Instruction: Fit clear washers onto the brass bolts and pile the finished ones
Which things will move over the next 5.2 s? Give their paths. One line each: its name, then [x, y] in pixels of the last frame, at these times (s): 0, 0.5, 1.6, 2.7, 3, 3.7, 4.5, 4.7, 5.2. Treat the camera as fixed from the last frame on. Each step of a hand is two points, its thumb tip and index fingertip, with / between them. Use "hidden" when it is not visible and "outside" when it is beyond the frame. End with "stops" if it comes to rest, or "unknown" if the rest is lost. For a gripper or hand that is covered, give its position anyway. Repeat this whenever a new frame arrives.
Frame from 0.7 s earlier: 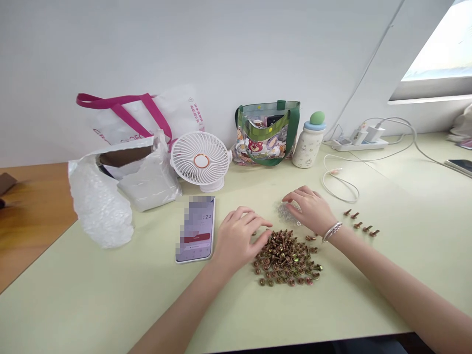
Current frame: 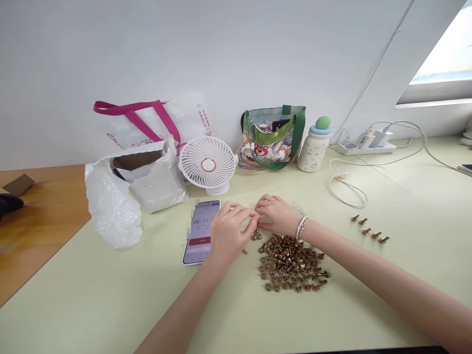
left hand: [255, 216]/[256, 221] [254, 216]/[255, 219] [270, 228]/[269, 229] [272, 229]/[268, 228] [273, 231]/[267, 231] [272, 231]/[268, 232] [272, 230]/[266, 231] [271, 232]/[268, 233] [271, 232]/[269, 234]
right hand: [258, 224]/[259, 221] [257, 222]/[256, 219] [274, 227]/[275, 229] [274, 229]/[276, 231] [276, 231]/[276, 230] [277, 232]/[280, 231] [275, 231]/[274, 229] [276, 233]/[276, 232] [277, 234]/[279, 233]

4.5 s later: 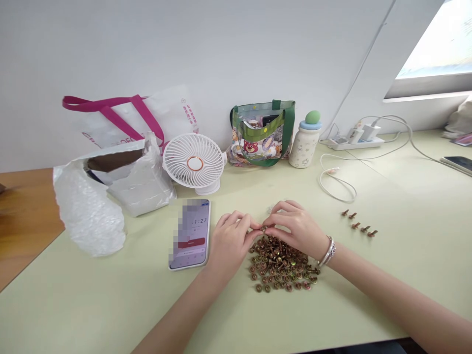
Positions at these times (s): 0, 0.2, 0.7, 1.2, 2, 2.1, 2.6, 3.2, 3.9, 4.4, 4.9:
brass bolt: [263, 229] [265, 231] [265, 230] [265, 226] [324, 261] stops
left hand: [262, 230]/[256, 231] [261, 232]/[258, 234] [261, 232]/[259, 234] [260, 230]/[257, 231] [263, 234]/[268, 233] [254, 224]/[259, 225] [242, 216]/[246, 217] [258, 226]/[257, 224] [260, 228]/[255, 227] stops
right hand: [265, 231]/[265, 229] [266, 234]/[267, 231] [267, 234]/[269, 233] [268, 232]/[269, 228] [280, 208]/[278, 206] [278, 209]/[274, 209] [253, 230]/[253, 231] [268, 221]/[267, 222] [268, 226]/[267, 225] [267, 228]/[268, 228] [266, 227]/[264, 226]

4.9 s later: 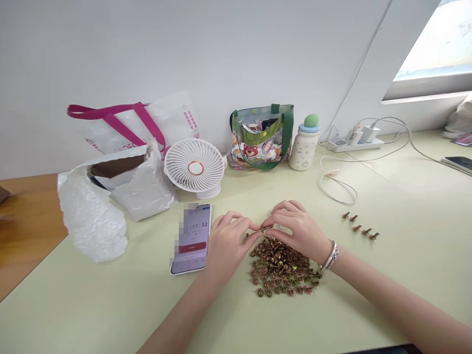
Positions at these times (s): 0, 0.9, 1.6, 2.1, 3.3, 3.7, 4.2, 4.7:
brass bolt: [263, 230] [316, 237] hidden hidden hidden hidden hidden hidden
brass bolt: hidden hidden [251, 234] [261, 226] [263, 229] stops
left hand: [261, 232]/[256, 232] [262, 238]/[267, 239] [243, 218]/[246, 218] [258, 229]/[258, 227] [261, 231]/[259, 229] [260, 231]/[258, 229] stops
right hand: [267, 230]/[265, 229] [286, 208]/[282, 208] [255, 229]/[253, 232] [270, 226]/[267, 225] [265, 230]/[267, 230] stops

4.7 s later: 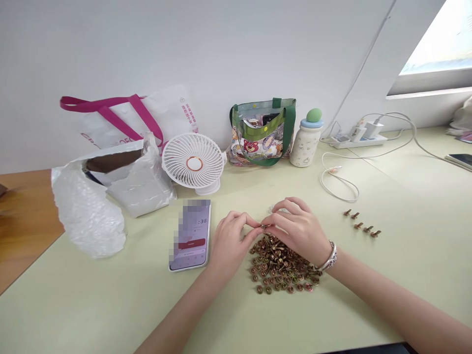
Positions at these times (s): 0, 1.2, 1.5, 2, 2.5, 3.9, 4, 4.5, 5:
left hand: [260, 227]/[256, 230] [264, 231]/[257, 232] [264, 231]/[257, 231] [266, 233]/[259, 234] [264, 231]/[260, 229] [266, 236]/[260, 239] [266, 235]/[260, 239] [264, 231]/[260, 234] [264, 231]/[260, 235]

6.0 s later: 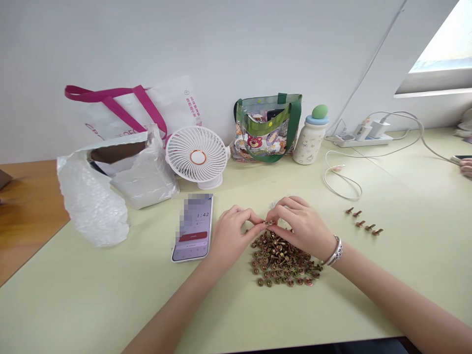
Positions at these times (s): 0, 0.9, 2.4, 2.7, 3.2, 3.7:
left hand: [266, 225]/[260, 229] [263, 222]/[258, 225] [255, 215]/[257, 213] [263, 223]/[262, 221] [262, 223]/[258, 223] [267, 227]/[258, 225]
right hand: [269, 225]/[271, 222] [276, 216]/[277, 214] [263, 218]/[264, 219] [270, 219]/[271, 220] [268, 223]/[269, 225] [271, 224]/[269, 224]

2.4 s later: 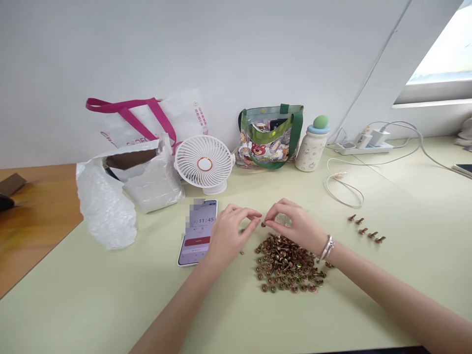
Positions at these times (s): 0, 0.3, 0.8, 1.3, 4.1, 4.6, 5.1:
brass bolt: hidden hidden hidden hidden [244, 230] [244, 230] [254, 223]
left hand: [259, 220]/[261, 219] [267, 228]/[266, 226] [266, 228]/[262, 228] [271, 232]/[262, 230] unknown
right hand: [267, 223]/[268, 224] [274, 224]/[275, 225] [272, 228]/[273, 230] [275, 229]/[272, 229] [289, 212]/[284, 213] [254, 228]/[250, 225] [261, 222]/[261, 222]

